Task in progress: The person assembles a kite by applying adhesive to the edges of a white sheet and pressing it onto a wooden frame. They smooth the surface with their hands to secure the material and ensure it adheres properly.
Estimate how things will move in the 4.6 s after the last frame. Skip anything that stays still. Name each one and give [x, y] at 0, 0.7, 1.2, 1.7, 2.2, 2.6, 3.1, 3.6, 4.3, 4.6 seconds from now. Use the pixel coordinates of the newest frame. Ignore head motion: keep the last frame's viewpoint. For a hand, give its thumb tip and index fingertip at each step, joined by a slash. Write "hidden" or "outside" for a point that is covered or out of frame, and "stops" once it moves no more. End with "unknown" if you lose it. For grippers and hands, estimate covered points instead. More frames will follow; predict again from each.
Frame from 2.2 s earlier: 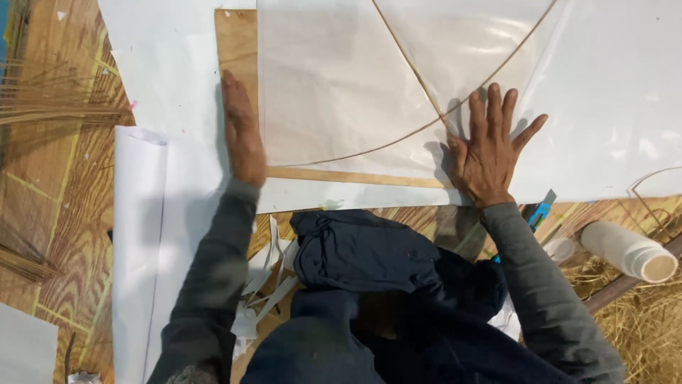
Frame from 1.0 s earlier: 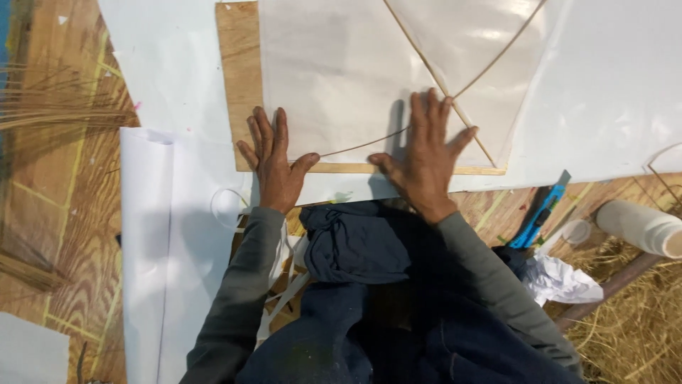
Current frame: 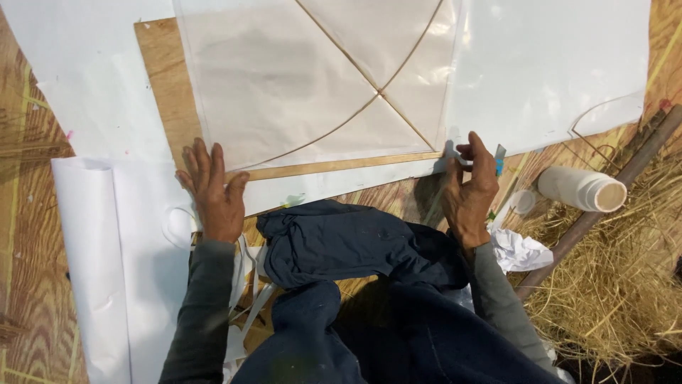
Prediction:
white kite with bamboo frame: [325, 41] [326, 46] [336, 55] [338, 57] [334, 57] [336, 57] [334, 54] [302, 41] [284, 38] [281, 37]
left hand: [248, 173]/[218, 144] [250, 190]/[220, 163] [253, 204]/[244, 189] [350, 186]/[357, 190] [307, 172]/[311, 180] [254, 162]/[260, 173] [289, 168]/[293, 179] [346, 188]/[346, 186] [265, 189]/[258, 200] [254, 184]/[248, 195]
right hand: [451, 161]/[471, 136] [428, 168]/[432, 149] [417, 189]/[414, 178] [410, 189]/[433, 176] [407, 190]/[431, 180] [410, 193]/[431, 183] [393, 200]/[411, 190] [382, 197]/[393, 196] [471, 107]/[488, 88] [470, 103]/[480, 85]

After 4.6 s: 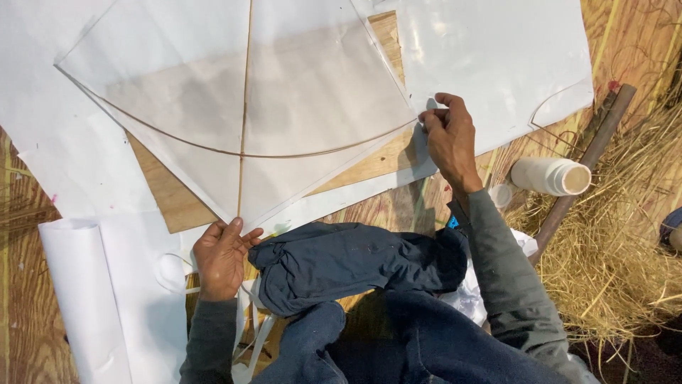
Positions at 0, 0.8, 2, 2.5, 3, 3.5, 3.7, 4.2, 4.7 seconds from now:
white kite with bamboo frame: [245, 80] [244, 77] [227, 72] stops
left hand: [239, 220]/[234, 231] [234, 218]/[230, 226] [351, 158]/[356, 143] [359, 154]/[355, 142] [355, 147]/[355, 140] [352, 144]/[354, 139] [353, 141]/[355, 139] [349, 157]/[358, 144] [363, 188]/[349, 153]
right hand: [429, 115]/[436, 97] [423, 117]/[440, 101] [393, 132]/[417, 111] [397, 129]/[420, 114] [397, 124]/[420, 113] [381, 157]/[389, 138] [365, 166]/[373, 137] stops

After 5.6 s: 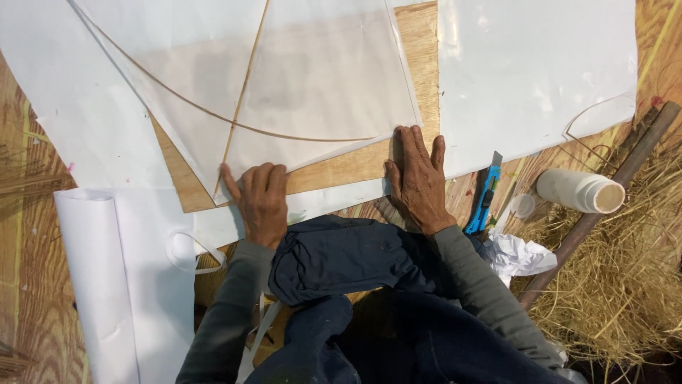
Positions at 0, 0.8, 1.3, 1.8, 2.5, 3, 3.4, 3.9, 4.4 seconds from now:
left hand: [286, 172]/[282, 170] [246, 178]/[245, 185] [274, 171]/[267, 181] [272, 169]/[271, 152] [290, 184]/[335, 153] [290, 180]/[334, 152] [315, 175]/[338, 151] [372, 193]/[367, 140] [366, 189]/[365, 141]
right hand: [386, 162]/[402, 129] [387, 161]/[401, 129] [387, 161]/[401, 129] [387, 160]/[401, 128] [388, 161]/[401, 131] [341, 146]/[377, 106] [371, 137]/[424, 97] [370, 122]/[410, 81] [353, 100]/[365, 54]

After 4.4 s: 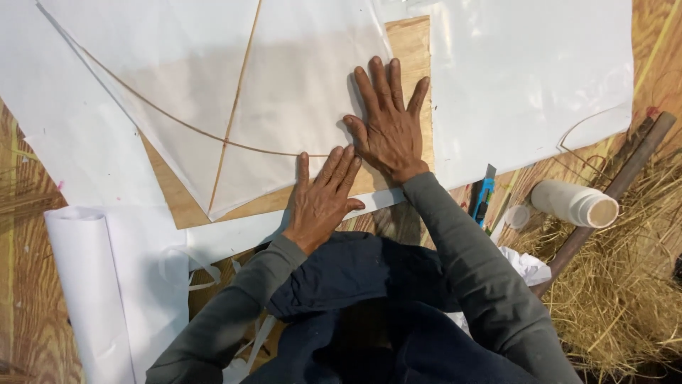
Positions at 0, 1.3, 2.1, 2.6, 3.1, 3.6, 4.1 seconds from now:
left hand: [362, 205]/[359, 158] [292, 180]/[287, 182] [265, 209]/[260, 207] [258, 206]/[256, 206] [255, 199]/[254, 202] stops
right hand: [347, 118]/[359, 71] [311, 174]/[289, 143] [317, 168]/[295, 151] [310, 163]/[295, 138] [291, 208]/[273, 193] [293, 221]/[277, 189] [281, 221]/[275, 176]

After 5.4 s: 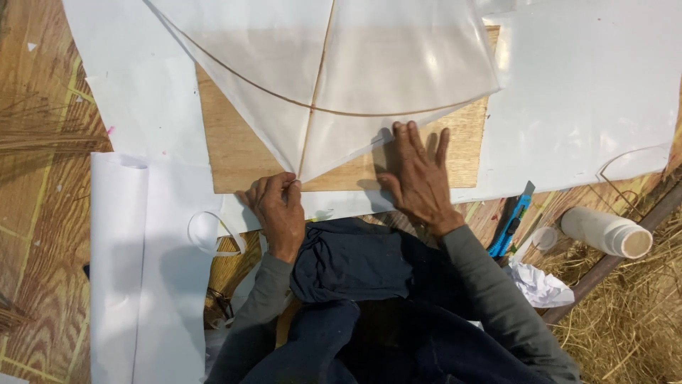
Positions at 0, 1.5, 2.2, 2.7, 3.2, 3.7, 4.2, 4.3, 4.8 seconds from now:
white kite with bamboo frame: [326, 41] [313, 50] [321, 48] [346, 61] [352, 60] [352, 63] [349, 65] [347, 66] [334, 58]
left hand: [294, 179]/[296, 181] [410, 196]/[416, 152] [306, 206]/[280, 163] [316, 219]/[296, 174] [270, 113]/[230, 65] [295, 149]/[269, 102] [389, 188]/[391, 167] [393, 188]/[396, 169] [373, 178]/[383, 170]
right hand: [374, 176]/[395, 126] [415, 176]/[447, 136] [418, 176]/[446, 135] [440, 195]/[468, 157] [450, 198]/[473, 163] [449, 194]/[473, 159] [560, 210]/[616, 196] [604, 229]/[666, 221] [587, 240]/[654, 227]

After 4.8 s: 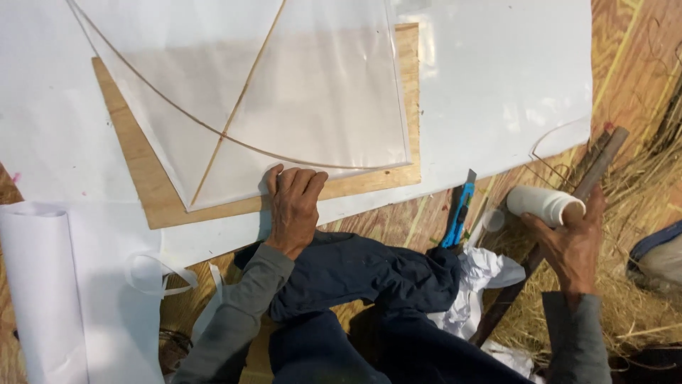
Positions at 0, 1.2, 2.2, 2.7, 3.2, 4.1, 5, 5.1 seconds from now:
white kite with bamboo frame: [256, 68] [260, 86] stops
left hand: [318, 185]/[328, 176] [333, 201]/[362, 184] [336, 201]/[349, 186] stops
right hand: [526, 216]/[581, 195] [424, 198]/[432, 172] [387, 200]/[392, 180] [408, 198]/[414, 178] [411, 196]/[413, 173] [412, 202]/[409, 179] [405, 200]/[409, 178] [400, 201]/[403, 177]

